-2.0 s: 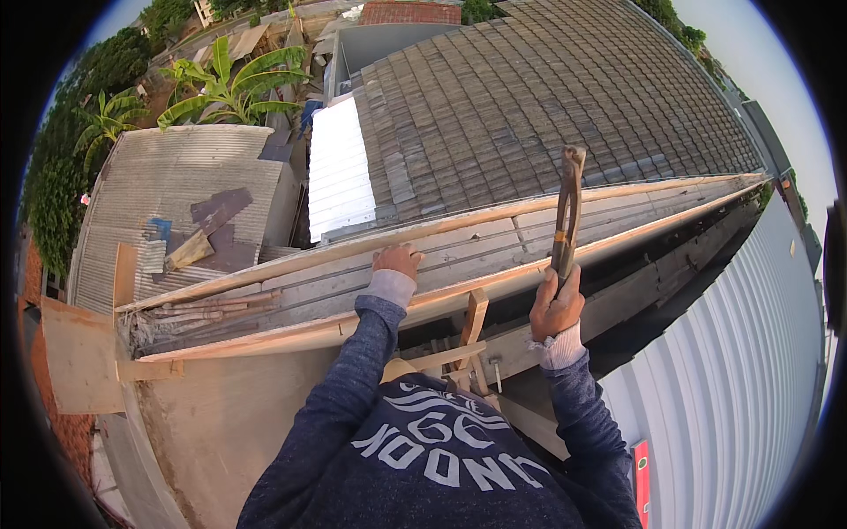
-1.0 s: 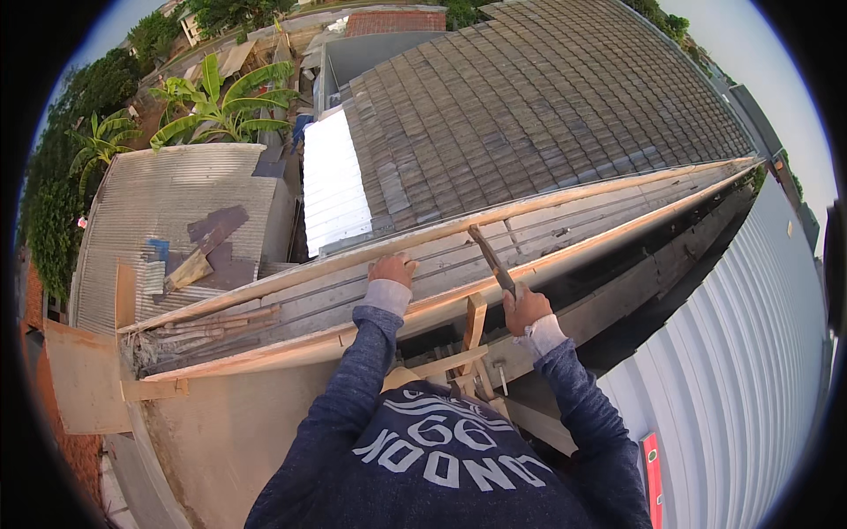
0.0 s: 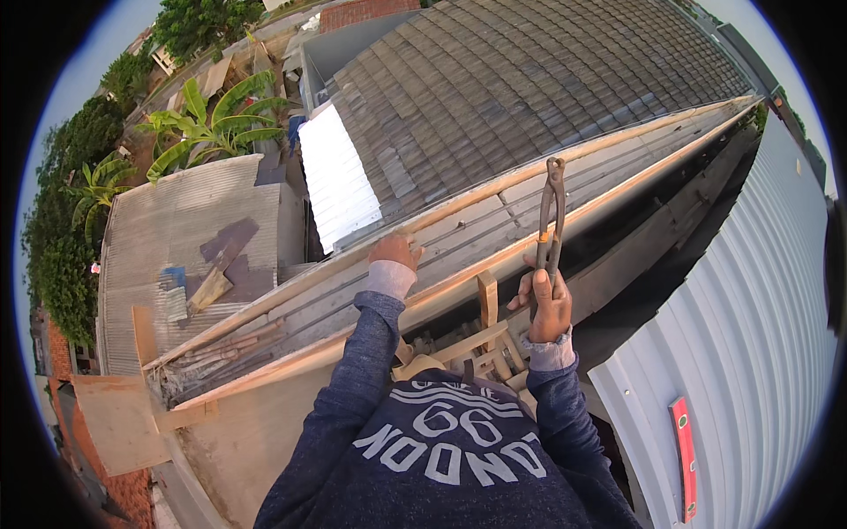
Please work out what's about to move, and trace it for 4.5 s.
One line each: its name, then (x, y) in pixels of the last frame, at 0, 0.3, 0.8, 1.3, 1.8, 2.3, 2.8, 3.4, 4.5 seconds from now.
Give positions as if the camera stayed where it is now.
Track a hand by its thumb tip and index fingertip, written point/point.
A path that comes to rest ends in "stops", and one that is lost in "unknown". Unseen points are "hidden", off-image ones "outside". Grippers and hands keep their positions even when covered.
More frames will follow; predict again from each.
long metal pincers: (551, 222) (552, 233) (543, 228) (529, 227) (521, 212) (505, 206) (480, 215) (498, 217) (492, 222)
left hand: (421, 251)/(412, 241) (455, 237)/(453, 221) (461, 235)/(458, 223) stops
right hand: (542, 270)/(528, 257) (544, 265)/(531, 252) (561, 263)/(557, 243) (573, 250)/(557, 224) (555, 219)/(532, 192) (533, 207)/(511, 184) (502, 226)/(498, 192) (518, 219)/(516, 199) (521, 228)/(511, 200)

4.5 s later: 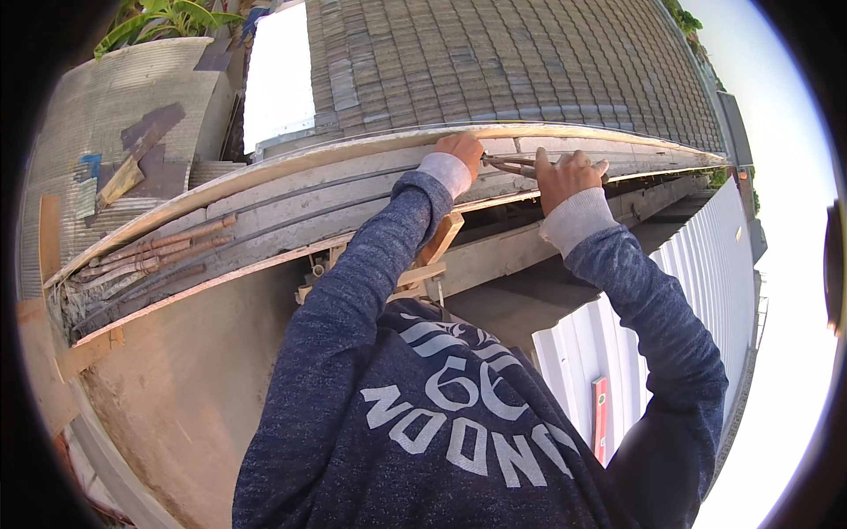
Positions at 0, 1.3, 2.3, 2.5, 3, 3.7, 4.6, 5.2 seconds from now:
long metal pincers: (523, 165) (530, 175) (521, 262) (540, 252) (550, 192) (520, 183) stops
left hand: (469, 160)/(469, 157) (450, 153)/(447, 142) (441, 147)/(445, 137) (454, 158)/(459, 144) (464, 164)/(464, 152) (463, 165)/(468, 153) (467, 165)/(470, 154) (470, 168)/(472, 156)
right hand: (554, 184)/(550, 153) (552, 218)/(556, 207) (517, 316)/(508, 291) (543, 305)/(545, 275) (566, 219)/(570, 187) (531, 217)/(545, 205) (531, 215)/(541, 196) (552, 216)/(555, 209)

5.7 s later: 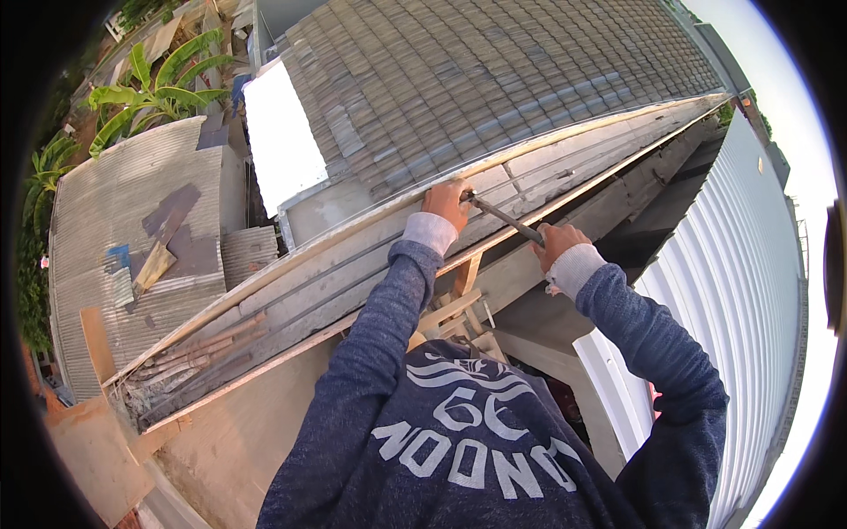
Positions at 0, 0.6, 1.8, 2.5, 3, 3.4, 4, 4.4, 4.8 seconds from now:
long metal pincers: (510, 221) (509, 229) (507, 234) (505, 229) (508, 228) (505, 225) (513, 231) (507, 224) (512, 241)
right hand: (539, 247)/(546, 242) (521, 255)/(529, 271) (514, 252)/(516, 267) (515, 266)/(523, 229) (518, 254)/(523, 231) (518, 253)/(522, 236) (524, 242)/(521, 245) (520, 250)/(521, 223) (532, 240)/(500, 248)

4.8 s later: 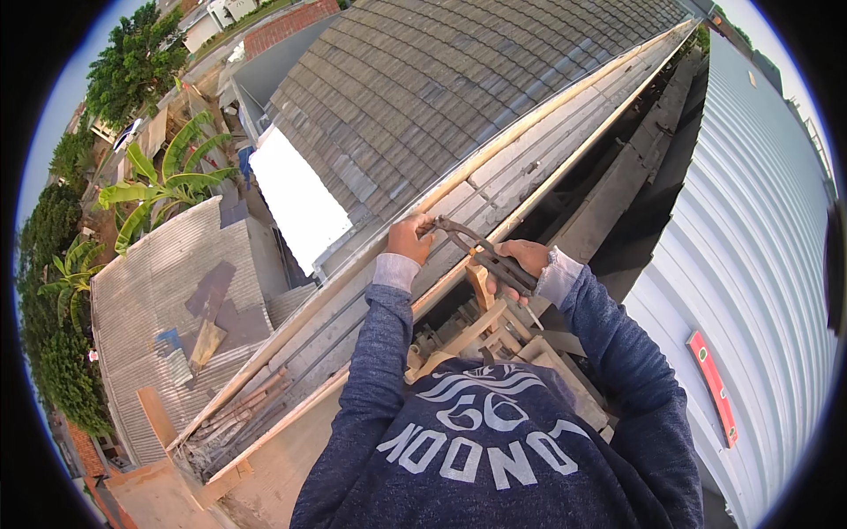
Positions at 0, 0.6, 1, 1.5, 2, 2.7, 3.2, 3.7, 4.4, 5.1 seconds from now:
long metal pincers: (484, 254) (543, 298) (555, 311) (584, 311) (591, 311) (623, 313) (663, 331) (667, 331) (673, 340) (673, 340)
left hand: (432, 237)/(432, 219) (428, 236)/(426, 218) (425, 236)/(420, 227) (420, 236)/(415, 227) (427, 248)/(407, 230) (410, 251)/(394, 232) (410, 254)/(393, 234) (430, 254)/(409, 239) (430, 248)/(410, 241) (301, 356)/(278, 359)
right hand: (501, 248)/(477, 263) (547, 326)/(532, 294) (551, 340)/(539, 305) (574, 336)/(566, 306) (575, 335)/(573, 306) (596, 338)/(603, 313) (652, 351)/(664, 335) (672, 354)/(676, 340) (625, 273)/(627, 260) (484, 240)/(483, 213)

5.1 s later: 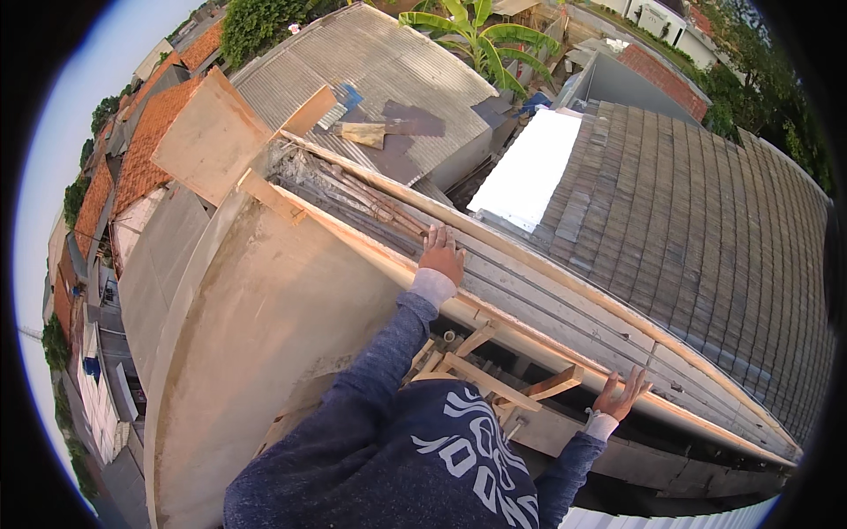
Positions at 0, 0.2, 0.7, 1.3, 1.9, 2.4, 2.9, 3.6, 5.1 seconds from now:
right hand: (615, 376)/(636, 366) (613, 376)/(634, 365) (601, 377)/(627, 368) (593, 367)/(617, 363) (591, 363)/(615, 359) (592, 367)/(616, 363) stops

